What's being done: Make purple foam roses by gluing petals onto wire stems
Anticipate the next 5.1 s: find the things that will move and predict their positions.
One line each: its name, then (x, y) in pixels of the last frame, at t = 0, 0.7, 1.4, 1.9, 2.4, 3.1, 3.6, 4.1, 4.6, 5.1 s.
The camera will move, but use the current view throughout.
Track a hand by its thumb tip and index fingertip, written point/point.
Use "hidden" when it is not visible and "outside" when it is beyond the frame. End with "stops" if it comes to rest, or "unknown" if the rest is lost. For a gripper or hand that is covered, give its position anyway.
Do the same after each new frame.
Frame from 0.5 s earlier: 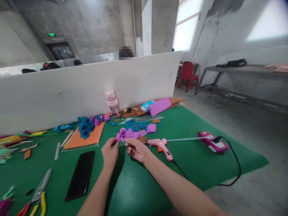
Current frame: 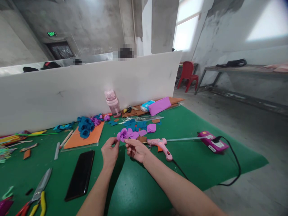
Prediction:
purple foam rose on wire stem: (123, 135) (109, 131) (115, 132) (117, 131) (117, 139) (119, 139) stops
left hand: (119, 140)/(120, 140) (115, 139)/(113, 139) (122, 142)/(122, 141) (123, 142)/(122, 142) (120, 142)/(121, 141) (119, 142)/(120, 140) (122, 143)/(123, 139) (128, 144)/(127, 143) (124, 143)/(124, 138) (123, 143)/(123, 140)
right hand: (125, 140)/(126, 142) (123, 142)/(123, 146) (121, 146)/(122, 148) (122, 145)/(123, 145) (126, 136)/(124, 144) (125, 138)/(126, 139) stops

